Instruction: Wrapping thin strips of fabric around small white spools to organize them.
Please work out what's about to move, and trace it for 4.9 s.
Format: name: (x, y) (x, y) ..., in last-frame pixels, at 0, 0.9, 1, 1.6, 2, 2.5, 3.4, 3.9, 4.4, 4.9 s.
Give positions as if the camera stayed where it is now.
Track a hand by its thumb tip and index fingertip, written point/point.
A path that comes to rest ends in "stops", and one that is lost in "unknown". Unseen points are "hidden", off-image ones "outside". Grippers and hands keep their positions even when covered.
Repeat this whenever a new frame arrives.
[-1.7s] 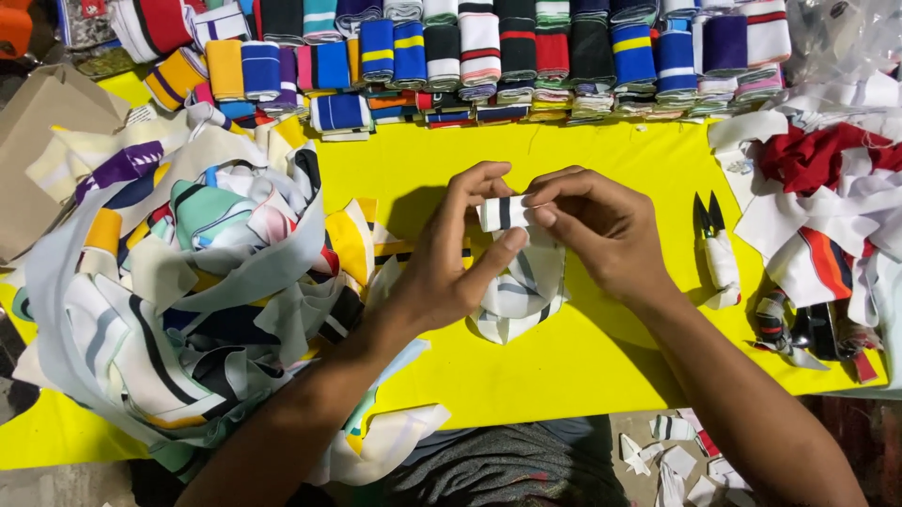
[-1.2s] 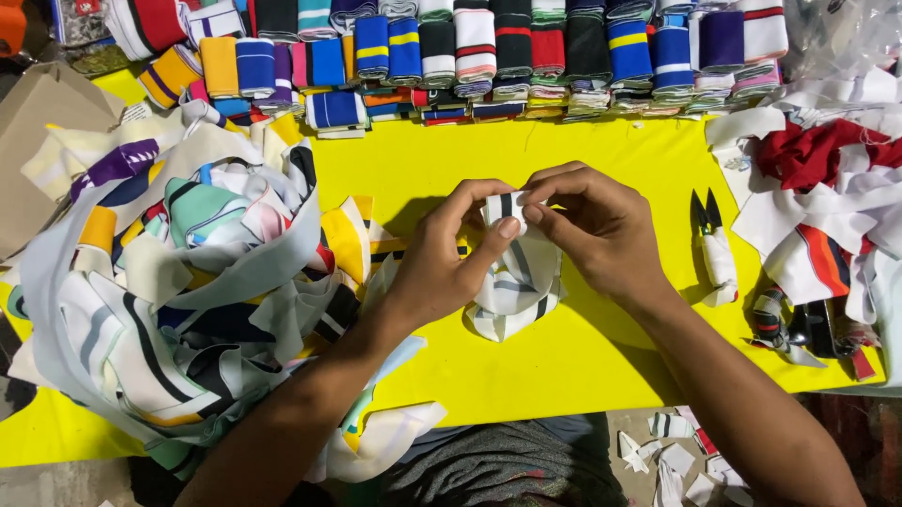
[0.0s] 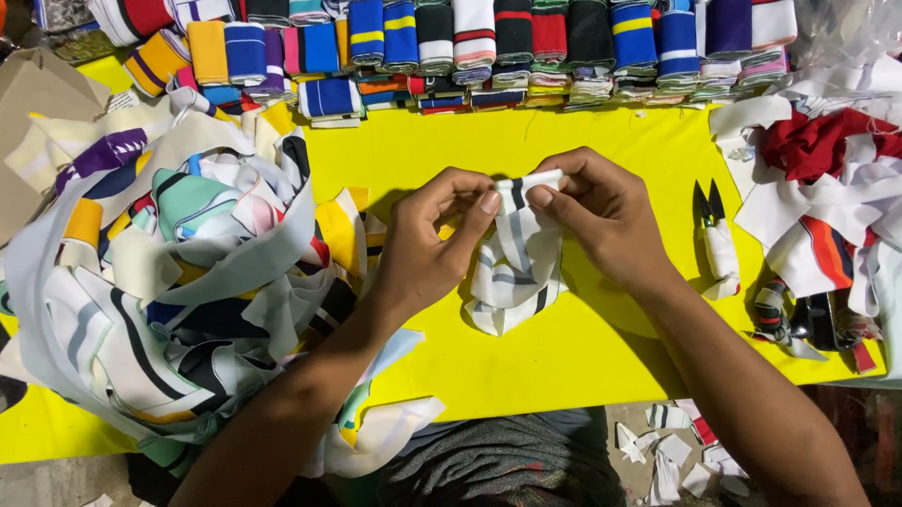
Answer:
left hand: (491, 204)/(500, 192) (483, 195)/(500, 186) (478, 192)/(499, 184) (499, 210)/(502, 189) (495, 205)/(507, 193) (496, 207)/(504, 191) (487, 209)/(498, 188) (494, 210)/(498, 185) (508, 215)/(510, 192) (487, 208)/(500, 189)
right hand: (539, 194)/(529, 179) (536, 204)/(525, 187) (536, 203)/(526, 186) (536, 203)/(521, 186) (539, 201)/(522, 189) (536, 203)/(520, 188) (547, 200)/(535, 179) (562, 190)/(532, 167) (539, 202)/(527, 184) (540, 201)/(528, 180)

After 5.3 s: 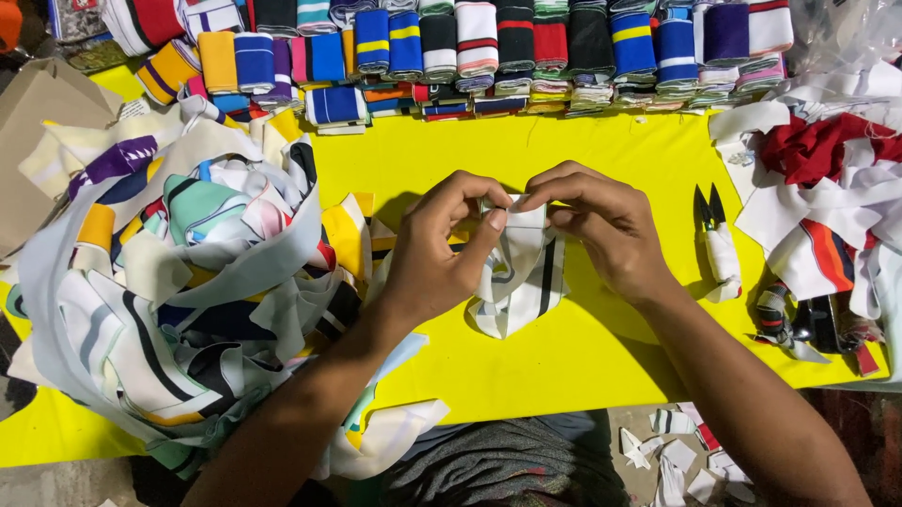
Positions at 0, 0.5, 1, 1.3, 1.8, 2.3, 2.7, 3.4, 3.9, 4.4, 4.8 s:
white fabric strip with black stripe: (521, 263) (520, 261) (561, 192) (532, 211) (534, 210) (545, 221) (552, 219) (523, 260) stops
left hand: (498, 220)/(508, 200) (515, 233)/(506, 184) (519, 252)/(498, 250) (498, 228)/(565, 219) (508, 247)/(511, 179) (525, 293)/(537, 251) (531, 280)/(535, 246) (495, 214)/(500, 193) (498, 220)/(504, 204) (498, 216)/(498, 195) (493, 209)/(499, 191)
right hand: (561, 208)/(528, 198) (538, 209)/(527, 192) (667, 127)/(698, 107) (618, 123)/(633, 107) (606, 126)/(613, 115) (615, 121)/(624, 111) (619, 123)/(628, 115) (534, 209)/(527, 188) (550, 203)/(530, 181) (525, 213)/(522, 187) (524, 226)/(521, 197)

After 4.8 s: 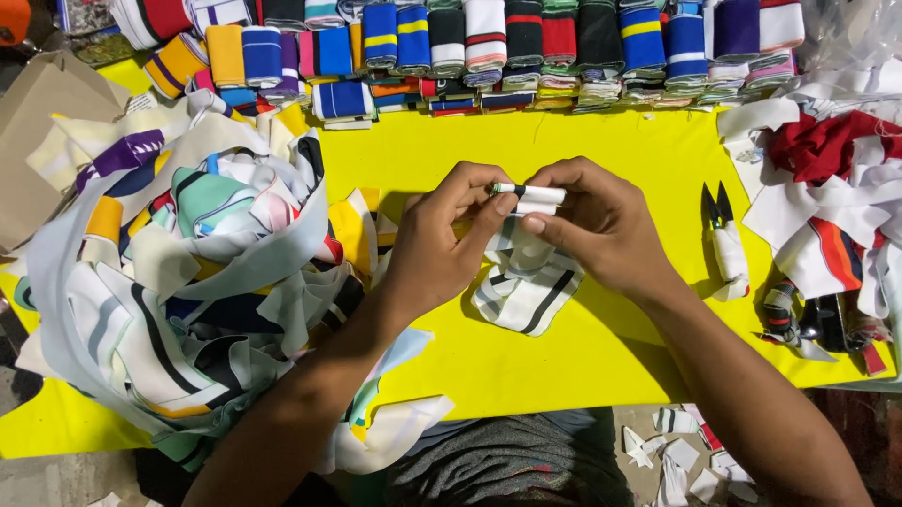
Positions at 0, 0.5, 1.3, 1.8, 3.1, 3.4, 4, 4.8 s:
left hand: (503, 203)/(509, 184) (505, 210)/(511, 190) (515, 217)/(523, 195) (514, 213)/(517, 190) (504, 202)/(509, 180) (505, 202)/(511, 180) (507, 203)/(507, 169) (496, 194)/(499, 177)
right hand: (532, 221)/(530, 191) (538, 211)/(531, 179) (561, 197)/(542, 173) (538, 206)/(529, 182) (542, 199)/(528, 179) (537, 200)/(529, 177) (560, 192)/(536, 174) (533, 197)/(530, 183)

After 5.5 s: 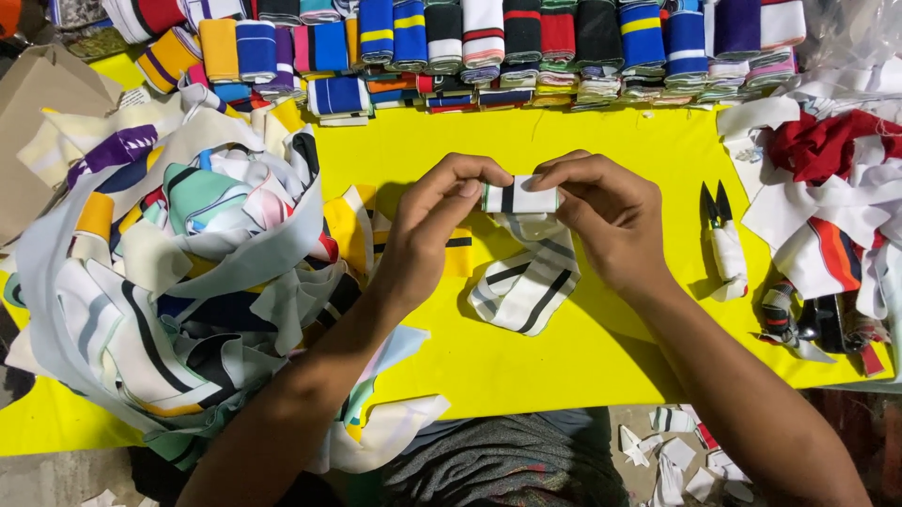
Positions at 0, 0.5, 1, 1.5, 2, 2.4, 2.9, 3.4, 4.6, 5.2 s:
white fabric strip with black stripe: (530, 245) (528, 247) (525, 249) (525, 248) (521, 253) (517, 255) (514, 252) (521, 250) (512, 256) (507, 256)
left hand: (474, 189)/(498, 174) (507, 199)/(492, 147) (507, 200)/(509, 177) (499, 199)/(507, 177) (507, 206)/(519, 184) (508, 207)/(502, 154) (500, 193)/(497, 186) (496, 199)/(514, 179) (510, 206)/(506, 194) (501, 200)/(504, 199)
right hand: (551, 189)/(541, 174) (540, 195)/(530, 171) (536, 198)/(528, 178) (537, 197)/(533, 174) (563, 198)/(539, 169) (530, 205)/(519, 179) (534, 206)/(521, 182) (549, 192)/(542, 166) (528, 209)/(521, 184) (530, 202)/(519, 172)

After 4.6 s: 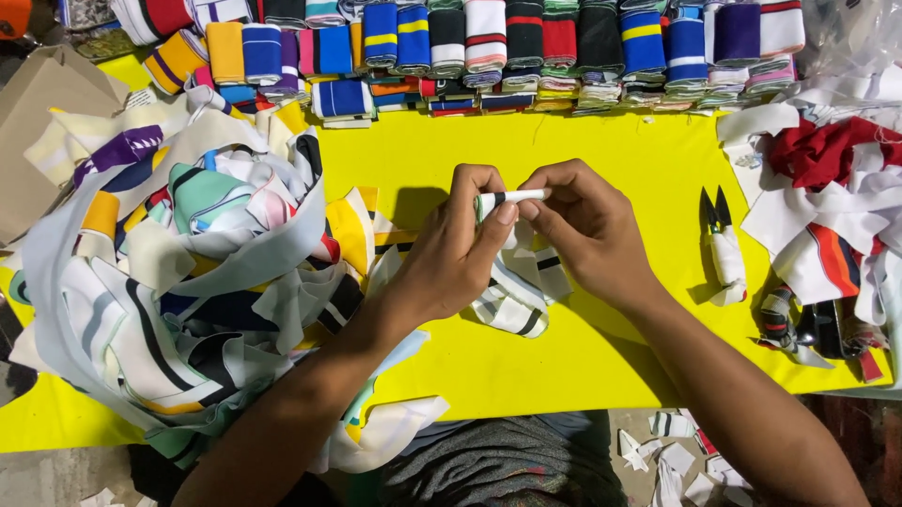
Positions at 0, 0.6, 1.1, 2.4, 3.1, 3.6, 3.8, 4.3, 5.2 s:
white fabric strip with black stripe: (512, 261) (506, 260) (510, 253) (505, 242) (509, 249) (555, 203) (570, 210) (545, 221) (519, 246)
left hand: (509, 210)/(506, 199) (501, 205)/(504, 203) (501, 205)/(497, 193) (495, 190)/(500, 176) (499, 204)/(502, 195) (527, 267)/(523, 274) (522, 307)/(560, 298) (518, 222)/(512, 145) (486, 194)/(508, 176)
right hand: (528, 214)/(521, 189) (530, 206)/(519, 177) (529, 206)/(519, 182) (523, 204)/(517, 142) (532, 207)/(526, 185) (627, 141)/(628, 120) (646, 122)/(656, 115) (581, 172)/(586, 156) (549, 206)/(533, 180)

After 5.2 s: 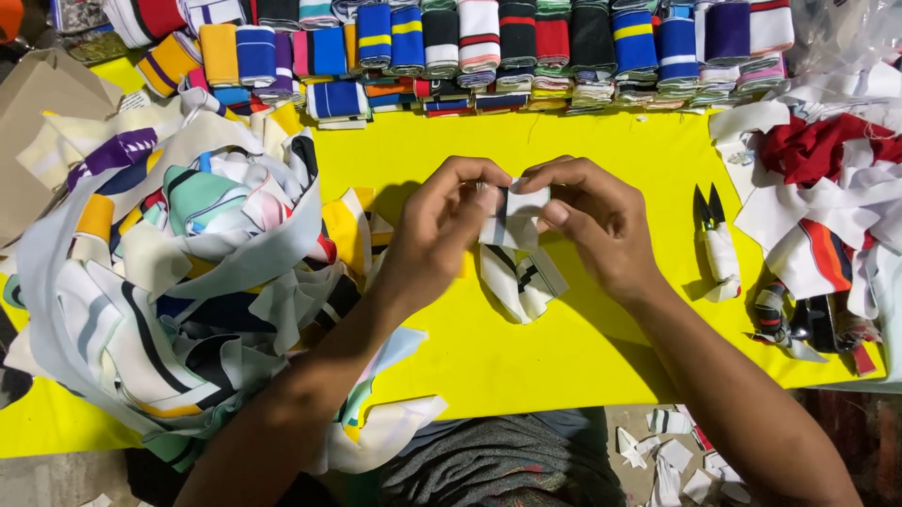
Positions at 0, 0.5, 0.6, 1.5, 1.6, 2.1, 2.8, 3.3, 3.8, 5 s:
left hand: (482, 193)/(504, 175) (507, 212)/(504, 181) (502, 208)/(498, 187) (484, 213)/(498, 200) (476, 214)/(499, 202) (501, 214)/(501, 194) (501, 213)/(501, 198) (504, 216)/(508, 204) (497, 217)/(496, 194) (493, 207)/(486, 167)
right hand: (546, 205)/(529, 180) (532, 200)/(522, 179) (530, 199)/(520, 176) (538, 212)/(519, 190) (539, 209)/(521, 190) (545, 204)/(517, 185) (522, 211)/(516, 195) (529, 211)/(523, 201) (525, 212)/(521, 193) (525, 207)/(514, 190)

